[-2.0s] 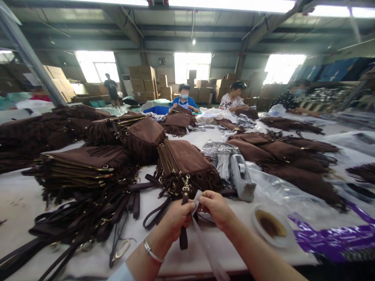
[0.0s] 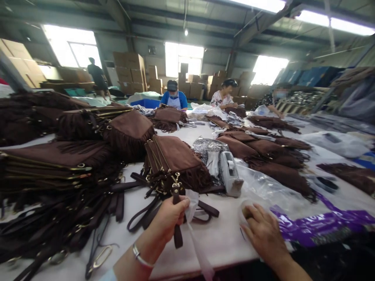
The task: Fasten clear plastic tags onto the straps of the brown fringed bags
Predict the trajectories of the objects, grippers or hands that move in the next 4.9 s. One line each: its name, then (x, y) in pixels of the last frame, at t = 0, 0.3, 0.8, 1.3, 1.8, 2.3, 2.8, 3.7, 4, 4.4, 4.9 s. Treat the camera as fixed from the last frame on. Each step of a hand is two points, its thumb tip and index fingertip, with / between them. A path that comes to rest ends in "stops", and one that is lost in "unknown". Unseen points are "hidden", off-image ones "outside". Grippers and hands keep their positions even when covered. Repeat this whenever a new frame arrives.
brown wrist strap with gold clasp: (177, 220) (176, 223) (184, 226) (188, 198) (189, 200) (195, 209) (197, 201) (204, 213) (201, 208) (198, 211) (197, 209)
long clear plastic sleeve: (196, 242) (194, 245) (200, 252) (202, 253) (201, 254) (200, 252) (206, 248) (211, 231) (203, 214) (198, 212) (196, 207)
left hand: (191, 200)/(186, 203) (190, 203)/(185, 205) (191, 223)/(192, 225) (191, 198)/(192, 198) (197, 209)/(197, 210) (183, 176)/(186, 176) (187, 175)/(188, 176) (183, 174)/(184, 174) (185, 177)/(188, 179) (181, 174)/(181, 176) (184, 176)/(184, 180)
right hand: (245, 225)/(246, 222) (224, 213)/(230, 222) (197, 204)/(203, 215) (198, 218)/(201, 225) (196, 216)/(196, 219) (200, 218)/(203, 226) (201, 205)/(203, 213) (193, 190)/(194, 200) (187, 180)/(188, 190) (184, 181)/(185, 189) (183, 171)/(184, 180)

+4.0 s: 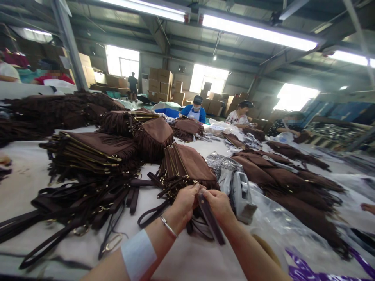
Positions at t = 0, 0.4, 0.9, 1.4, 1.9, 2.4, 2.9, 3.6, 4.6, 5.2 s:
brown wrist strap with gold clasp: (212, 219) (208, 221) (207, 219) (196, 225) (202, 239) (182, 219) (181, 213) (176, 232) (195, 225) (192, 233)
long clear plastic sleeve: (213, 225) (209, 222) (206, 217) (197, 220) (201, 231) (184, 211) (184, 204) (177, 226) (195, 223) (192, 229)
left hand: (200, 186)/(203, 188) (197, 182)/(196, 184) (200, 184)/(198, 188) (195, 187)/(196, 189) (186, 186)/(187, 190) (189, 208)/(190, 212) (184, 205)/(187, 209) (187, 195)/(192, 207) (201, 193)/(202, 197) (196, 200)/(197, 207)
right hand: (202, 188)/(200, 199) (199, 188)/(198, 197) (199, 179)/(198, 188) (194, 209)/(195, 213) (197, 223)/(200, 231) (200, 190)/(196, 189) (190, 193)/(190, 197) (193, 186)/(196, 200) (192, 226)/(191, 236) (188, 239)/(191, 254)

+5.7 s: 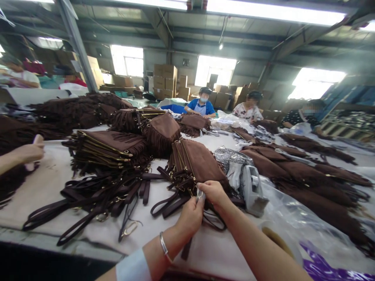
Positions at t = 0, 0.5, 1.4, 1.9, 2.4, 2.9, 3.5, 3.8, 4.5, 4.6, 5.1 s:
brown wrist strap with gold clasp: (191, 233) (187, 231) (194, 219) (188, 238) (187, 231) (197, 208) (196, 209) (193, 209) (178, 212) (177, 212) (190, 209)
long clear plastic sleeve: (193, 226) (189, 223) (196, 210) (189, 235) (190, 219) (200, 198) (199, 198) (198, 198) (182, 208) (182, 207) (195, 201)
left hand: (205, 196)/(203, 205) (200, 195)/(200, 206) (200, 201)/(202, 208) (198, 197)/(200, 205) (201, 198)/(201, 208) (202, 197)/(201, 208) (201, 199)/(200, 210) (197, 201)/(198, 211) (193, 205)/(192, 202) (192, 206)/(191, 197) (195, 202)/(195, 203)
right hand: (196, 182)/(203, 191) (209, 178)/(209, 181) (201, 196)/(194, 196) (200, 198)/(200, 198) (255, 177)/(255, 174) (262, 187)/(261, 192) (265, 206)/(265, 210) (229, 211)/(227, 217) (195, 199)/(199, 206) (195, 199)/(199, 205) (199, 206)/(199, 212)

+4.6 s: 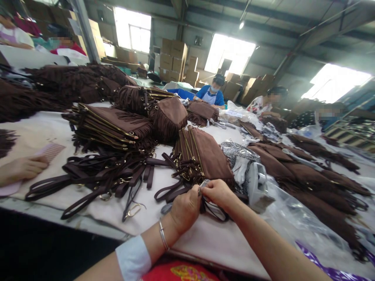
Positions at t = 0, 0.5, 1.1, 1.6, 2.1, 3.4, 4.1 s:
brown wrist strap with gold clasp: (183, 201) (197, 200) (195, 227) (196, 225) (216, 231) (212, 214) (210, 232)
long clear plastic sleeve: (187, 197) (202, 193) (196, 224) (201, 209) (216, 228) (212, 201) (210, 228)
left hand: (199, 197)/(198, 187) (202, 194)/(202, 194) (205, 197)/(201, 198) (207, 202)/(208, 200) (212, 200)/(214, 208) (210, 206)/(214, 214) (217, 204)/(217, 208)
right hand: (202, 190)/(206, 197) (206, 198)/(206, 203) (205, 200)/(202, 199) (209, 200)/(207, 208) (217, 204)/(213, 208) (215, 208)/(212, 214) (204, 214)/(202, 229)

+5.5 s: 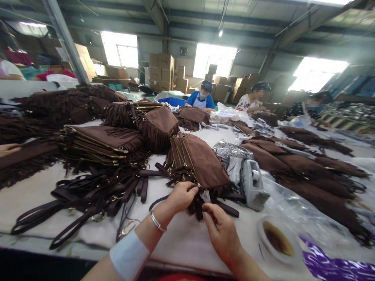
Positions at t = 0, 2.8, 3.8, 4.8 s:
brown wrist strap with gold clasp: (210, 215) (226, 242) stops
long clear plastic sleeve: (207, 206) (225, 239) stops
left hand: (199, 188)/(199, 192) (206, 192)/(202, 199) (210, 208)/(202, 205) (209, 206)/(200, 206)
right hand: (207, 214)/(203, 208) (303, 211)/(300, 221) (209, 214)/(206, 217) (215, 208)/(214, 210)

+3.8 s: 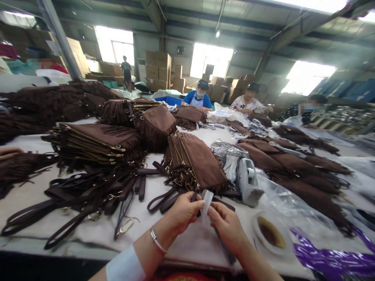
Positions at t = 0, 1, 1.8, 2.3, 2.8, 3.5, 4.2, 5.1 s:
short clear plastic sleeve: (206, 206) (209, 203) (205, 214) (201, 217) (194, 210) (191, 193) (193, 186) (195, 188)
short brown zipper pull tab: (194, 197) (194, 197) (201, 198) (200, 198) (194, 201) (189, 199) (191, 188) hidden
left hand: (207, 203)/(200, 201) (207, 201)/(198, 202) (208, 195)/(205, 204) (204, 200)/(201, 206) (195, 203)/(191, 208) (195, 183)/(192, 191) (197, 186)/(195, 193) (198, 183)/(195, 193)
right hand: (207, 209)/(204, 212) (213, 203)/(212, 205) (204, 216)/(212, 226) (201, 212)/(204, 222) (196, 202)/(199, 213) (194, 191)/(196, 202) (199, 185)/(197, 189) (199, 190)/(195, 188)

